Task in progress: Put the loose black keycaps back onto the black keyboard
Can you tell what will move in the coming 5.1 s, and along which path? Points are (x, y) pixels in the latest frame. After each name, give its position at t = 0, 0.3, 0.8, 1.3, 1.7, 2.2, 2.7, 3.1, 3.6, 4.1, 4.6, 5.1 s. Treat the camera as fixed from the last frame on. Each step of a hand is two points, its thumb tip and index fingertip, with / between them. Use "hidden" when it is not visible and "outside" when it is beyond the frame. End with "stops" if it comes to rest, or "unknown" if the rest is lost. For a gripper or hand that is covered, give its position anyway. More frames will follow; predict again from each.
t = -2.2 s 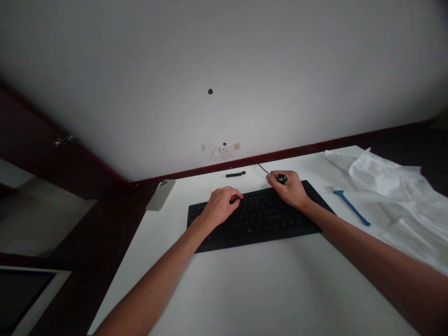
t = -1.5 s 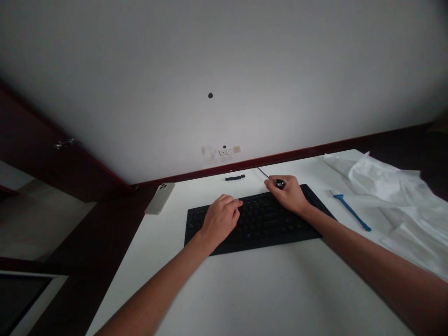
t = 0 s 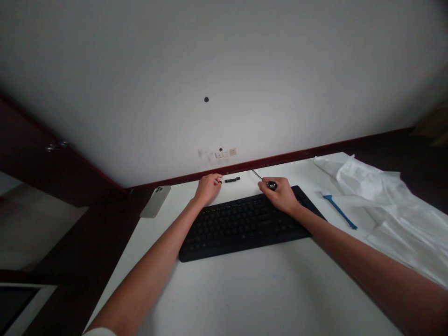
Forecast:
black utility knife: (272, 186) (272, 186) (272, 186) (272, 186) (271, 187) (271, 187) (274, 184) (285, 175) stops
black keycap: (220, 181) (235, 200) (237, 203) hidden hidden hidden hidden hidden hidden hidden hidden hidden
black keycap: (227, 181) (227, 181) (227, 181) (227, 181) (227, 181) (227, 181) (227, 181) (227, 181) (225, 179) (242, 203) (245, 206) (247, 203)
left hand: (220, 184)/(223, 178) (235, 201)/(238, 197) (238, 205)/(242, 204) (237, 207)/(243, 207) (236, 211)/(244, 206) (237, 207)/(243, 209) (234, 205)/(241, 207) (224, 185)/(226, 172) (225, 182)/(228, 176) (245, 204)/(247, 203) stops
right hand: (259, 183)/(271, 192) (259, 183)/(272, 192) (259, 184)/(273, 192) (260, 184)/(273, 192) (259, 185)/(271, 193) (259, 184)/(272, 193) (261, 182)/(274, 191) (269, 172)/(281, 182) (269, 171)/(282, 180) (267, 172)/(280, 182) (267, 172)/(281, 181) (267, 169)/(280, 178)

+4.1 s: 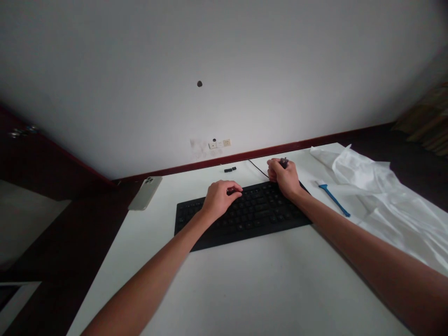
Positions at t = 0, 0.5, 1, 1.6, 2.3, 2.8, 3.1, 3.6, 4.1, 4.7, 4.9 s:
black keycap: (226, 171) (226, 171) (226, 171) (226, 171) (226, 171) (226, 171) (226, 171) (226, 171) (225, 170) (244, 192) (245, 193)
left hand: (241, 194)/(243, 193) (243, 194)/(246, 195) (244, 192)/(245, 193) (243, 194)/(245, 195) (240, 194)/(244, 195) (241, 194)/(243, 195) (241, 196)/(244, 197) (235, 190)/(241, 193) (225, 173)/(228, 164) (246, 192)/(248, 191) (247, 193)/(249, 192)

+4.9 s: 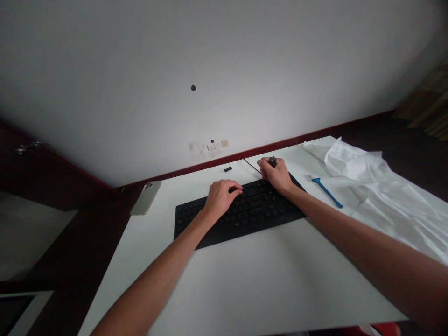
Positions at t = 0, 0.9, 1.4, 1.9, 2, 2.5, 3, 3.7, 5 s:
black keycap: (226, 170) (226, 170) (226, 170) (226, 170) (226, 170) (226, 170) (226, 170) (226, 169) (247, 189)
left hand: (242, 191)/(244, 190) (241, 192)/(245, 192) (240, 191)/(244, 191) (240, 191)/(244, 191) (240, 191)/(244, 191) (240, 191)/(245, 191) (237, 195)/(245, 196) (226, 172)/(227, 164) (244, 191)/(251, 188)

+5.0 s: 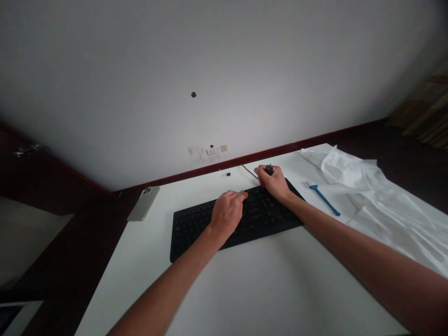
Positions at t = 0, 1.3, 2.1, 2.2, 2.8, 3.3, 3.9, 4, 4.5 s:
black keycap: (228, 175) (228, 175) (228, 172) (234, 175) (250, 193) (252, 195) hidden hidden hidden
left hand: (242, 198)/(249, 194) (244, 201)/(248, 201) (229, 176)/(233, 174) (236, 179)/(239, 176) (250, 194)/(253, 196) (250, 194)/(254, 193) (248, 196)/(253, 196) (248, 196)/(253, 197) (253, 203)/(254, 196)

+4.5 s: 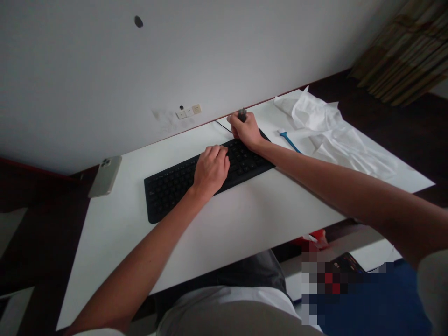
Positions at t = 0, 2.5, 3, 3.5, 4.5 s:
black wired keyboard: (214, 175) (195, 182) (152, 190) (79, 135) (131, 158)
black utility knife: (242, 116) (179, 157) stops
left hand: (226, 157)/(228, 150) (118, 182)/(143, 188) (55, 201)/(89, 197) outside (8, 191)/(56, 183)
right hand: (224, 115)/(239, 123) (237, 145)/(250, 134) (198, 128)/(193, 131) (159, 125)/(182, 133) outside

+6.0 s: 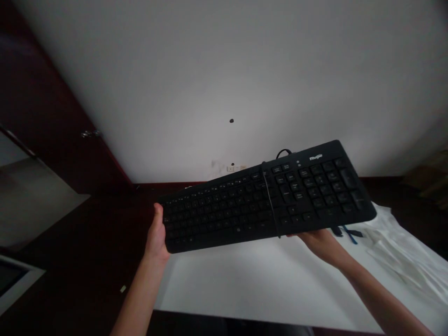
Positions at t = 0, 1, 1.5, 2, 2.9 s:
black wired keyboard: (255, 202) (239, 185) (238, 244) (246, 211) (269, 248)
left hand: (160, 204)/(180, 200) (171, 187)/(183, 187) (176, 207)/(184, 212) (172, 213)/(186, 216) (200, 216)/(210, 222)
right hand: (286, 227)/(283, 226) (281, 309)/(269, 306) (304, 181)/(296, 181) (263, 248)/(262, 260) (297, 263)/(290, 257)

